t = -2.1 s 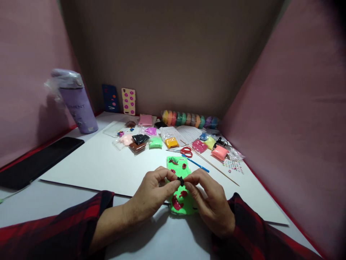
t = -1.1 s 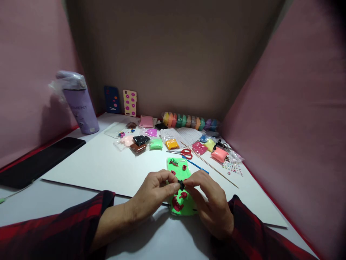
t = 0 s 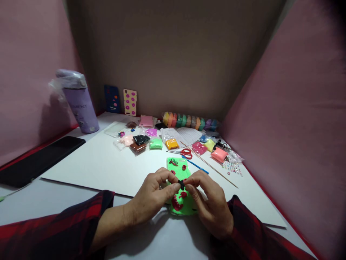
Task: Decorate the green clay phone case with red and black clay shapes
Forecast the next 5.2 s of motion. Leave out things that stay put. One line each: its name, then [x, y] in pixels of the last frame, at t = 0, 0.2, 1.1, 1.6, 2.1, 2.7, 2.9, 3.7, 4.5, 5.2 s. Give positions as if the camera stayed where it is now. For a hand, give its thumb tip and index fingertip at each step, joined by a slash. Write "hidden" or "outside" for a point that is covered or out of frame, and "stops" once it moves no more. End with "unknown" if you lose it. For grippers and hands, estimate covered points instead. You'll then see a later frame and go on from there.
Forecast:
right hand: [190, 186]/[186, 188] [189, 186]/[184, 189] [189, 185]/[185, 190] [189, 185]/[186, 192] [188, 187]/[185, 195] stops

